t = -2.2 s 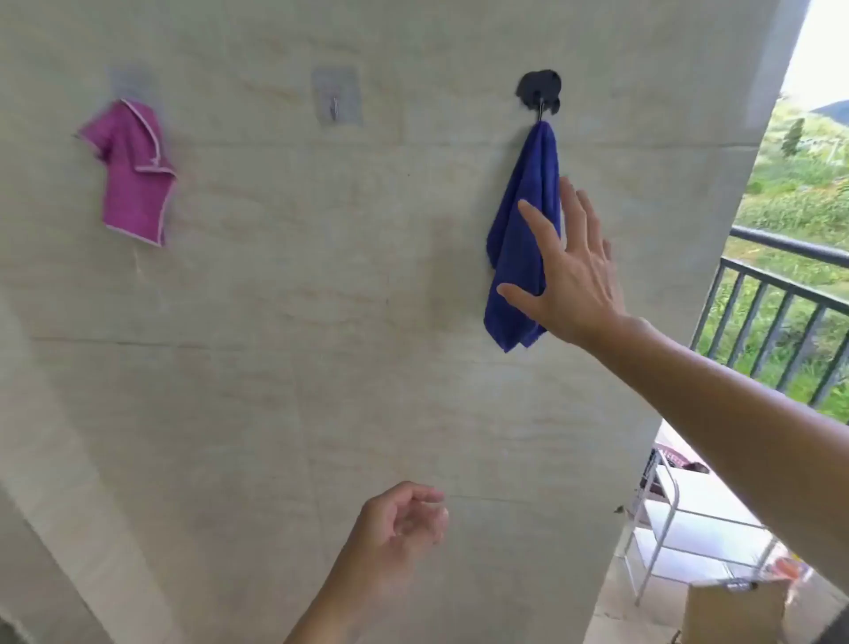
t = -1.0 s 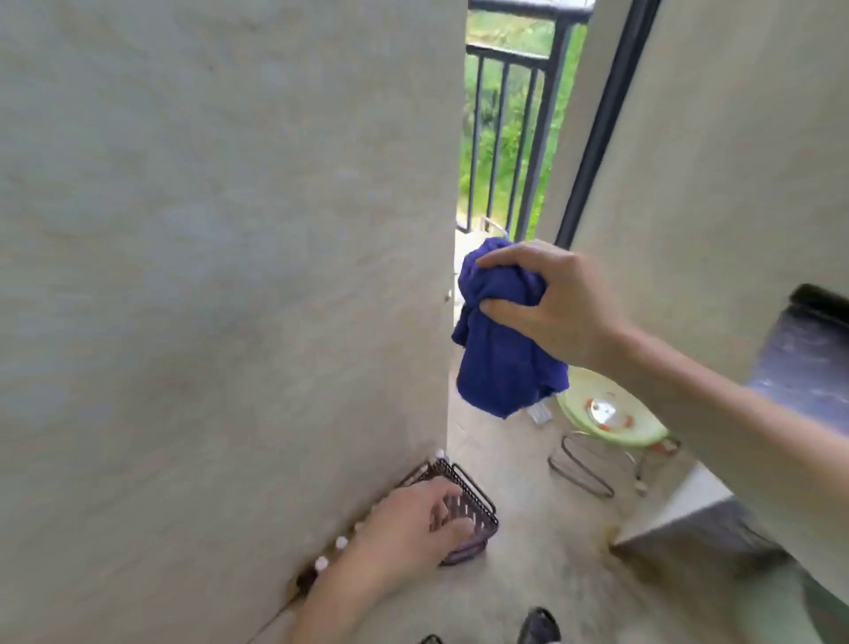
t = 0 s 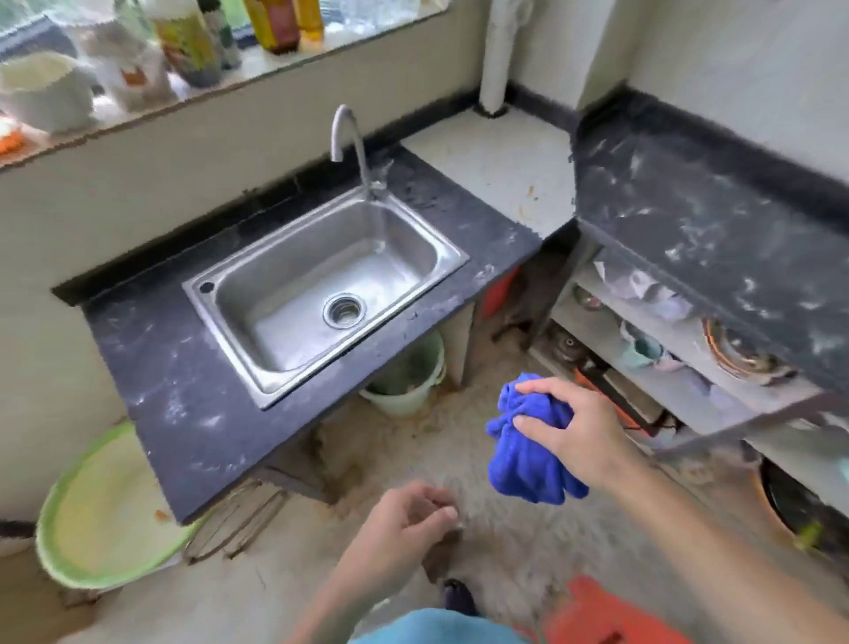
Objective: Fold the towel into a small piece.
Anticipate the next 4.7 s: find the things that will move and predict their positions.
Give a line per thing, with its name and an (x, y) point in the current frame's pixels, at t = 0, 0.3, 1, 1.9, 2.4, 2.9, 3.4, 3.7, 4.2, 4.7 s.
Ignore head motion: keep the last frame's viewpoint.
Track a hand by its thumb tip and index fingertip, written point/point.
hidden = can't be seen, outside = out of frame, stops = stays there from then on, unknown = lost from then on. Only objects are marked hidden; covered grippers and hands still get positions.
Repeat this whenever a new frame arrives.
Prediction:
blue towel: (533, 445) (630, 380) outside outside outside outside outside outside outside outside
left hand: (451, 513)/(455, 513) (514, 373)/(514, 370) outside outside outside outside outside outside outside outside
right hand: (516, 424)/(512, 393) (618, 360)/(630, 333) outside outside outside outside outside outside outside outside

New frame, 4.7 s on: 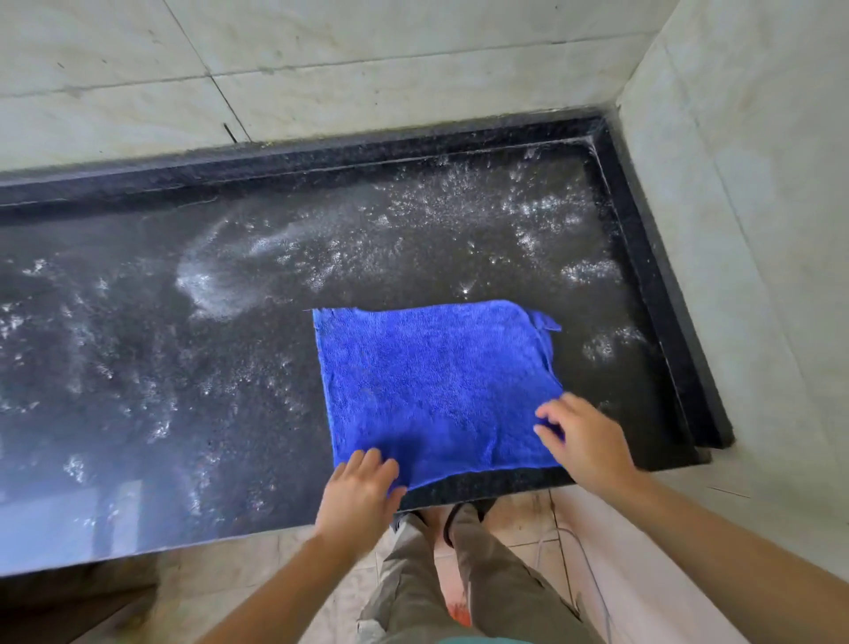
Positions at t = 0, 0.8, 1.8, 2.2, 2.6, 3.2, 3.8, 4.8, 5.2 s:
blue towel: (438, 392) (487, 423) (383, 401) (392, 414) (387, 405) (381, 402) (380, 435) (391, 391) (391, 384)
left hand: (398, 488)/(385, 492) (539, 342)/(550, 343) (299, 334)/(315, 317) (345, 407)/(340, 376) (351, 383)/(349, 348) (372, 558)/(354, 522) (319, 459)/(335, 449) (342, 351)/(339, 332) (341, 390)/(342, 379)
right hand: (541, 431)/(543, 425) (588, 429)/(593, 437) (351, 453)/(348, 440) (387, 311)/(385, 316) (384, 298)/(383, 306) (417, 524)/(434, 487) (458, 448)/(450, 451) (435, 348)/(440, 345) (425, 370)/(459, 358)

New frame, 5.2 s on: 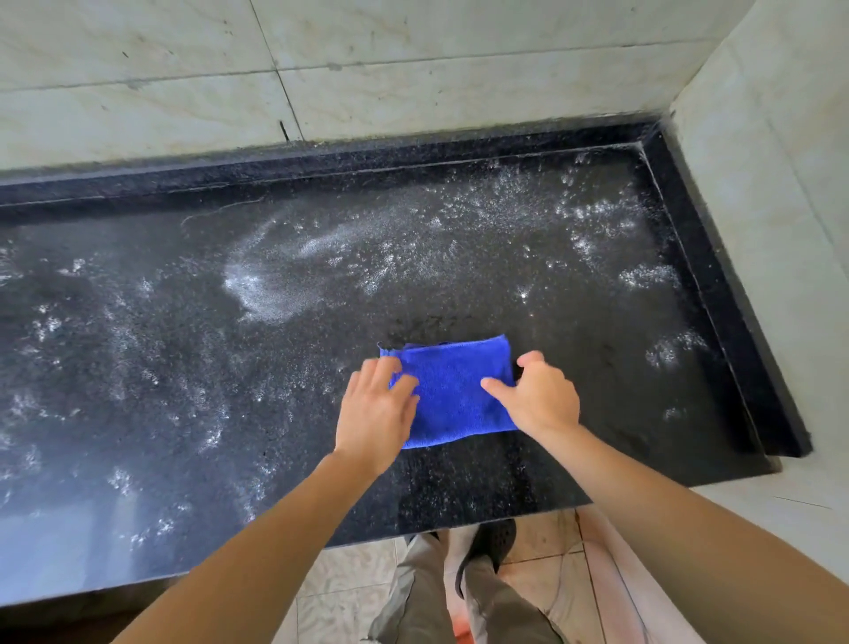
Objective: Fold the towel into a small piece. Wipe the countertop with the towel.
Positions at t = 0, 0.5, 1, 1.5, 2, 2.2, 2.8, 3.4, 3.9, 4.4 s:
blue towel: (454, 390) (442, 395) (428, 377) (724, 438) (691, 420) (694, 393) (636, 354) (648, 288) (574, 331) (608, 306)
left hand: (404, 397)/(405, 385) (401, 436)/(401, 429) (365, 396)/(369, 386) (491, 387)/(481, 351) stops
right hand: (489, 376)/(521, 364) (454, 386)/(461, 367) (428, 420)/(437, 377) (732, 470)/(756, 433) (702, 439)/(705, 409) (677, 408)/(700, 394) (631, 384)/(643, 352) (654, 310)/(659, 285) (573, 362)/(581, 336) (598, 335)/(611, 311)

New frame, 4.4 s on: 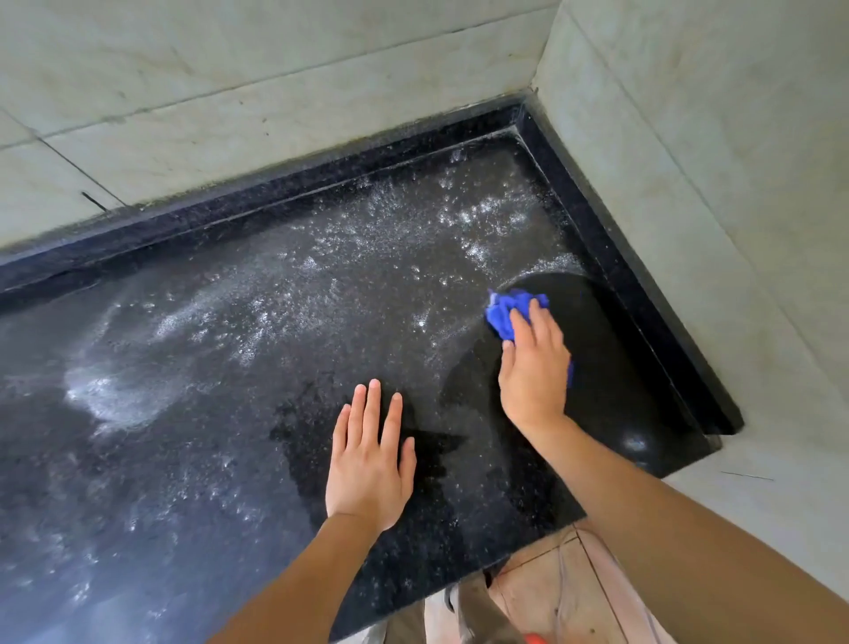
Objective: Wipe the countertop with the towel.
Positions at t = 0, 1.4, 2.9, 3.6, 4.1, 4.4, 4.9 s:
blue towel: (512, 313) (561, 234) (492, 179) (318, 215) (353, 187) (369, 189) (395, 323)
left hand: (405, 437)/(388, 399) (376, 373)/(359, 339) stops
right hand: (509, 348)/(517, 318) (546, 255)/(575, 236) (502, 193)/(508, 168) (339, 235)/(320, 207) (348, 226)/(353, 189) (398, 190)/(376, 166) (423, 338)/(401, 330)

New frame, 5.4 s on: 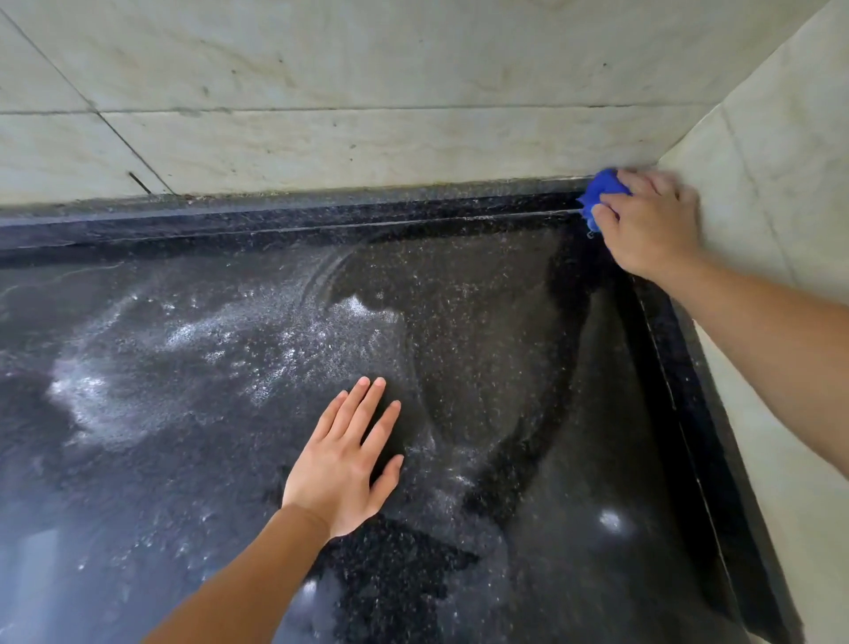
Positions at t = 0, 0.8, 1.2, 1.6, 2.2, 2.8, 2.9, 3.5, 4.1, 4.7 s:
blue towel: (602, 197) (682, 436) (739, 619) (650, 597) (564, 544) (526, 430) (551, 393) (497, 351) (453, 343) (391, 340)
left hand: (397, 453)/(389, 404) (395, 456)/(381, 413) (359, 575)/(349, 536) (310, 628)/(298, 559) (307, 626)/(300, 562) (307, 621)/(301, 559) (307, 619)/(300, 560) (253, 575)/(250, 538) (187, 482)/(162, 435) (187, 484)/(164, 437)
right hand: (600, 211)/(603, 204) (706, 500)/(699, 463) outside (648, 622)/(673, 578) (573, 569)/(572, 527) (534, 440)/(539, 405) (521, 424)/(536, 402) (487, 379)/(487, 361) (457, 348)/(469, 317) (400, 339)/(413, 305)

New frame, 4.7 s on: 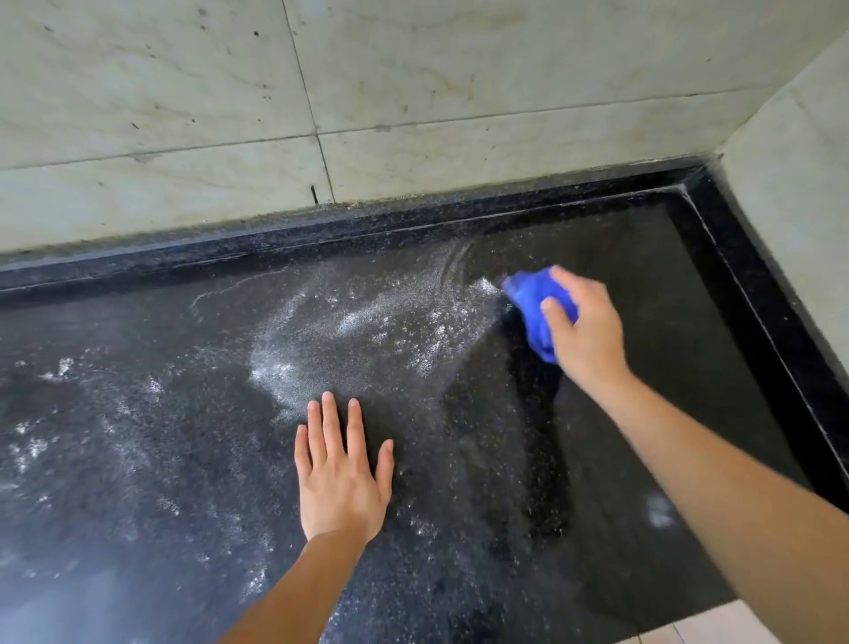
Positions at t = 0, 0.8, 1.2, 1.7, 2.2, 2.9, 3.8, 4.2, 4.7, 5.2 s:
blue towel: (537, 305) (493, 241) (483, 302) (521, 244) (553, 194) (456, 213) (413, 339) (362, 247) (414, 231) (224, 280)
left hand: (382, 443)/(345, 410) (381, 439)/(345, 408) (350, 389)/(327, 389) (349, 365)/(312, 345) (348, 361)/(311, 348) (347, 360)/(313, 349) (332, 372)/(320, 360) (221, 436)/(199, 410) stops
right hand: (550, 301)/(553, 274) (491, 260)/(495, 238) (494, 286)/(484, 258) unknown

